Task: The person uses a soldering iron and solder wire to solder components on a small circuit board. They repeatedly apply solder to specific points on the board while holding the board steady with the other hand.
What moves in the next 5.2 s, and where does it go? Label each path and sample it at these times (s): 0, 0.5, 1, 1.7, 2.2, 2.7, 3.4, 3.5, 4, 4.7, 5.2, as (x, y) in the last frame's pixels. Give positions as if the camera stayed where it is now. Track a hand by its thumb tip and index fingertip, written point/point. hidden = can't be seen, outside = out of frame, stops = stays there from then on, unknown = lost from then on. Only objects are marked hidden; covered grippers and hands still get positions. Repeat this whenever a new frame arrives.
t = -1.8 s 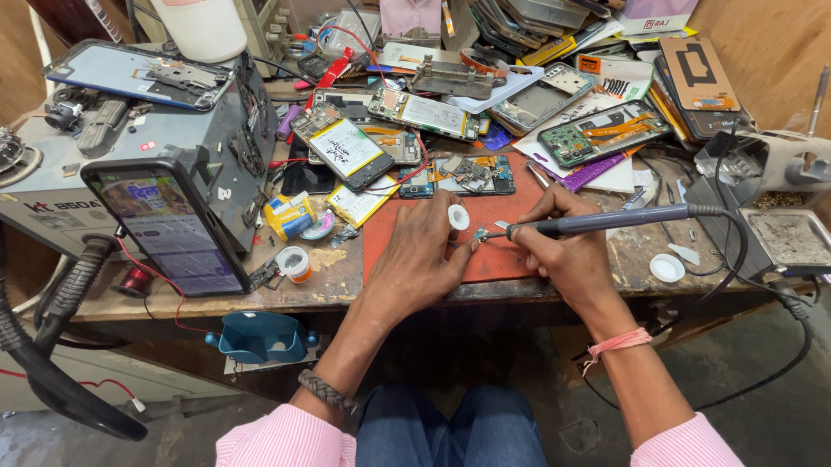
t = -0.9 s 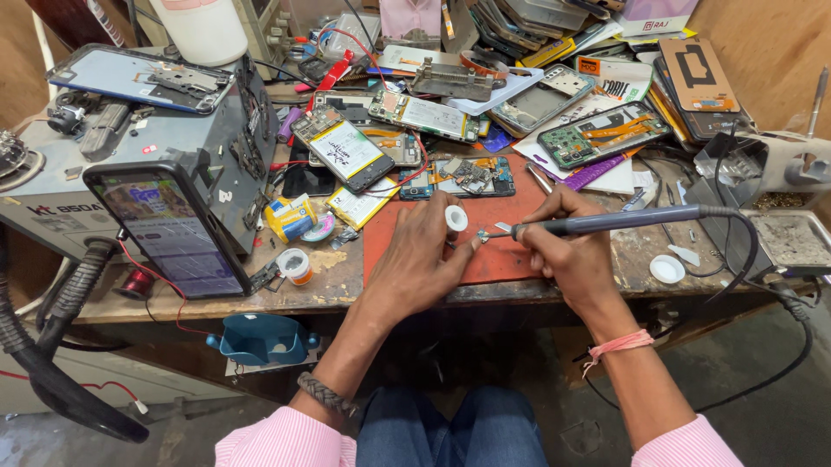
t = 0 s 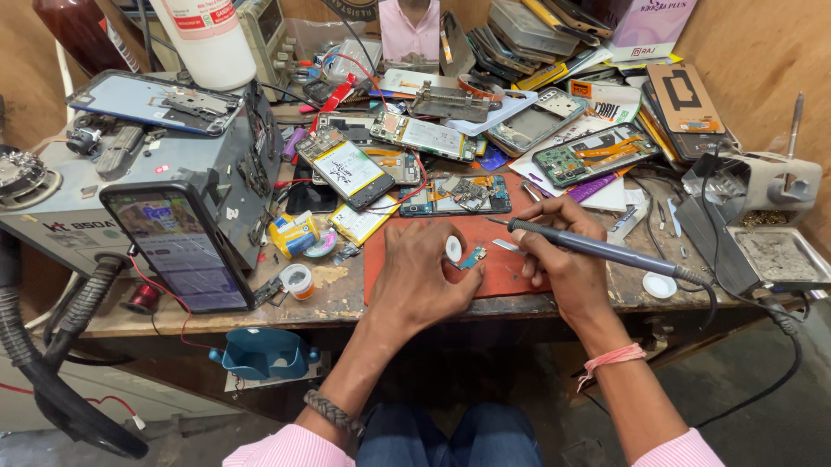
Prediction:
grey-blue soldering iron: (591, 246) (584, 248) (571, 261) (566, 264) (562, 266) (562, 265) (549, 271) (549, 269) (569, 260) stops
white spool of solder wire: (451, 249) (430, 236) (442, 226) (459, 237) (471, 240) (466, 233) (415, 208) (409, 219) (443, 243) (435, 235) (423, 229)
small teal circuit board with flex strip: (473, 258) (471, 258) (466, 259) (473, 258) (472, 259) (472, 260) (459, 259) (460, 259) (458, 261) (457, 250) (460, 246)
left hand: (476, 271)/(459, 256) (448, 246)/(438, 235) (454, 233)/(449, 213) (470, 252)/(462, 228) (472, 257)/(468, 229) (469, 248)/(466, 217) (418, 211)/(415, 196) (429, 226)/(415, 215) (468, 264)/(442, 238) (459, 261)/(437, 227) (437, 240)/(425, 222)
right hand: (517, 230)/(524, 219) (511, 235)/(517, 223) (509, 223)/(501, 210) (484, 253)/(495, 209) (491, 254)/(495, 210) (483, 259)/(494, 205) (484, 258)/(480, 214) (488, 254)/(484, 212) (511, 241)/(507, 206) (531, 208)/(501, 197) (517, 221)/(504, 209)

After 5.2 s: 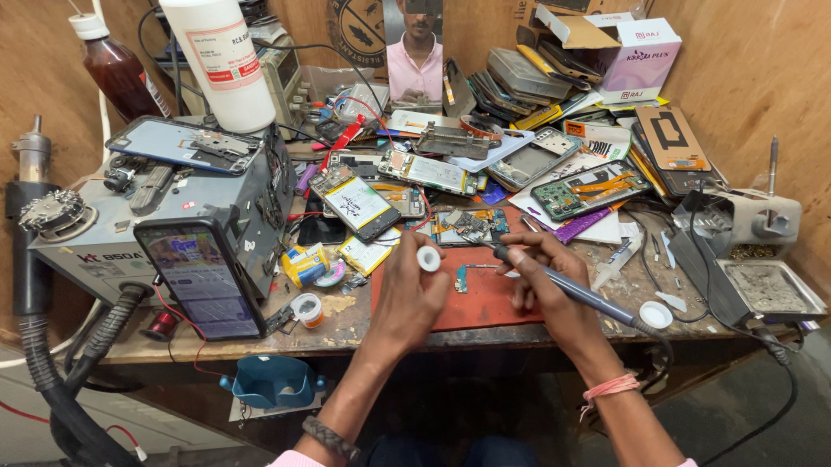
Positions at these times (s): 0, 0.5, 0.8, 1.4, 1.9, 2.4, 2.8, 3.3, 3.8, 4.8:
grey-blue soldering iron: (571, 288) (554, 287) (549, 285) (541, 302) (539, 307) (540, 305) (541, 303) (535, 306) (538, 306) (560, 294)
white spool of solder wire: (427, 259) (449, 279) (441, 275) (441, 260) (453, 268) (459, 275) (456, 259) (463, 265) (458, 254) (438, 259)
left hand: (441, 270)/(429, 253) (463, 295)/(448, 269) (451, 296)/(442, 260) (460, 266)/(457, 250) (468, 276)/(465, 250) (479, 285)/(460, 265) (463, 273)/(457, 251) (468, 282)/(464, 251) (463, 271)/(456, 248) (449, 274)/(443, 251)
right hand: (516, 252)/(504, 241) (498, 256)/(496, 239) (498, 256)/(499, 231) (476, 289)/(478, 257) (481, 286)/(477, 267) (485, 273)/(489, 263) (488, 268)/(492, 261) (483, 276)/(482, 257) (485, 269)/(489, 260) (502, 274)/(496, 260)

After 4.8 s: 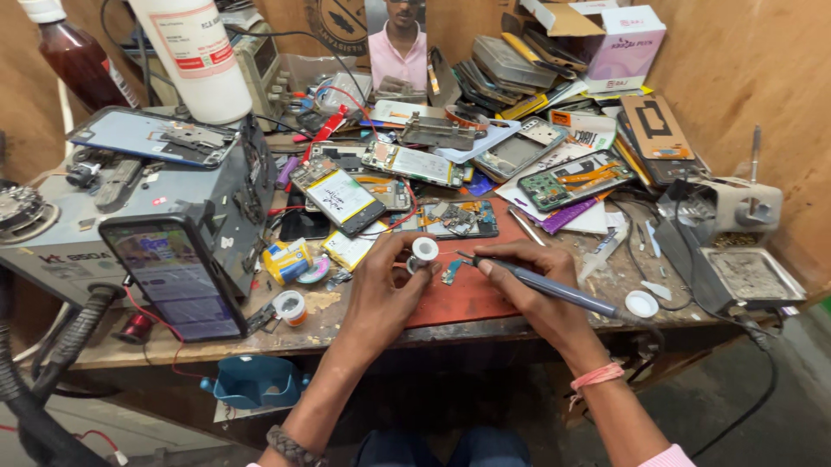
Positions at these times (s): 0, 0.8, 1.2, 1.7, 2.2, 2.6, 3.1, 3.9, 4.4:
white spool of solder wire: (422, 253) (405, 251) (410, 256) (410, 257) (409, 257) (419, 261) (428, 267) stops
left hand: (434, 268)/(427, 244) (420, 258)/(418, 245) (422, 265)/(418, 248) (424, 264)/(422, 246) (422, 262)/(420, 246) (418, 274)/(429, 248) (422, 281)/(433, 252) stops
right hand: (487, 267)/(481, 253) (482, 276)/(478, 258) (482, 277)/(479, 264) (482, 277)/(479, 264) (487, 276)/(484, 267) (482, 282)/(483, 272) (478, 285)/(486, 280) stops

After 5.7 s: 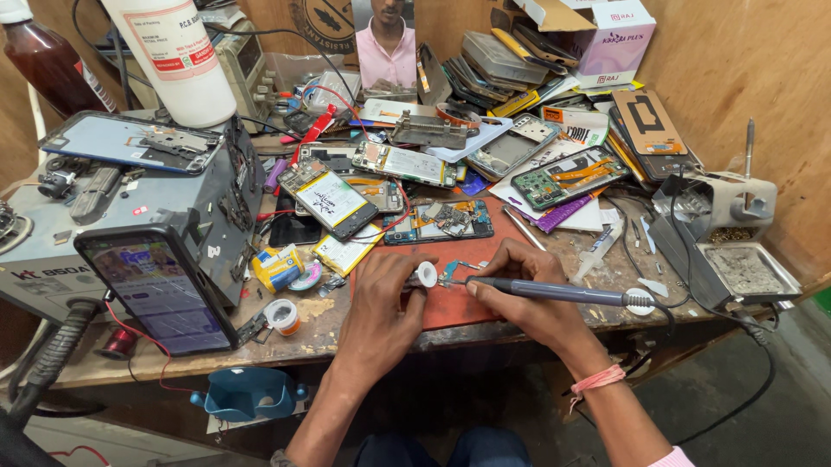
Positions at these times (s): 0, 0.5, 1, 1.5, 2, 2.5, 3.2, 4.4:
right hand: (471, 288)/(486, 285) (473, 286)/(488, 283) (471, 288)/(487, 284) (473, 285)/(489, 283) (471, 286)/(486, 283) (469, 288)/(484, 286) (471, 283)/(488, 282) (474, 271)/(489, 273)

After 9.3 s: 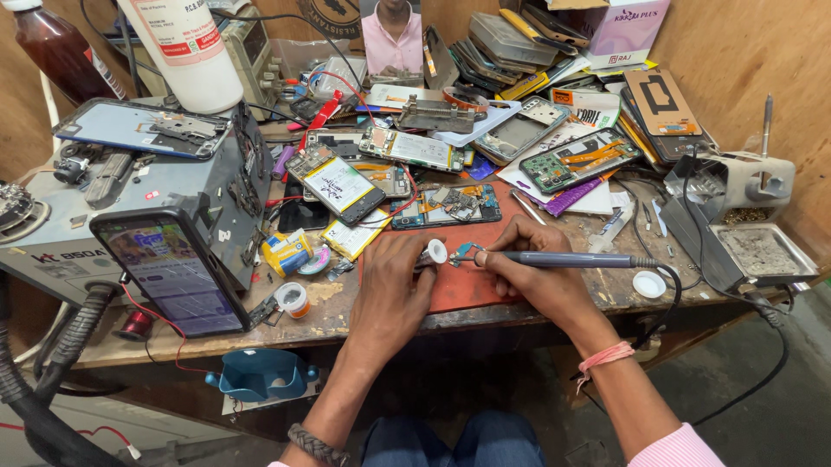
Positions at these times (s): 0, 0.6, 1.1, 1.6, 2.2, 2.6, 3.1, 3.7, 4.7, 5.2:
grey-blue soldering iron: (553, 259) (562, 256) (560, 262) (536, 265) (531, 267) (551, 260) (538, 265) (526, 274) (819, 255) (822, 248)
white spool of solder wire: (434, 253) (428, 248) (428, 249) (438, 258) (443, 262) (437, 261) (425, 252) (422, 252) (414, 246) (416, 246)
left hand: (431, 267)/(435, 240) (428, 265)/(433, 235) (429, 265)/(433, 236) (438, 271)/(439, 248) (444, 278)/(441, 260) (441, 277)/(436, 257) (432, 263)/(422, 242) (433, 261)/(421, 243) (425, 254)/(415, 246) (426, 253)/(414, 245)
right hand: (482, 257)/(496, 260) (493, 243)/(497, 232) (488, 240)/(487, 221) (473, 248)/(472, 216) (472, 247)/(472, 212) (498, 223)/(503, 197) (484, 233)/(489, 208) (463, 256)/(465, 209) (800, 236)/(814, 226) (765, 220)/(778, 227)

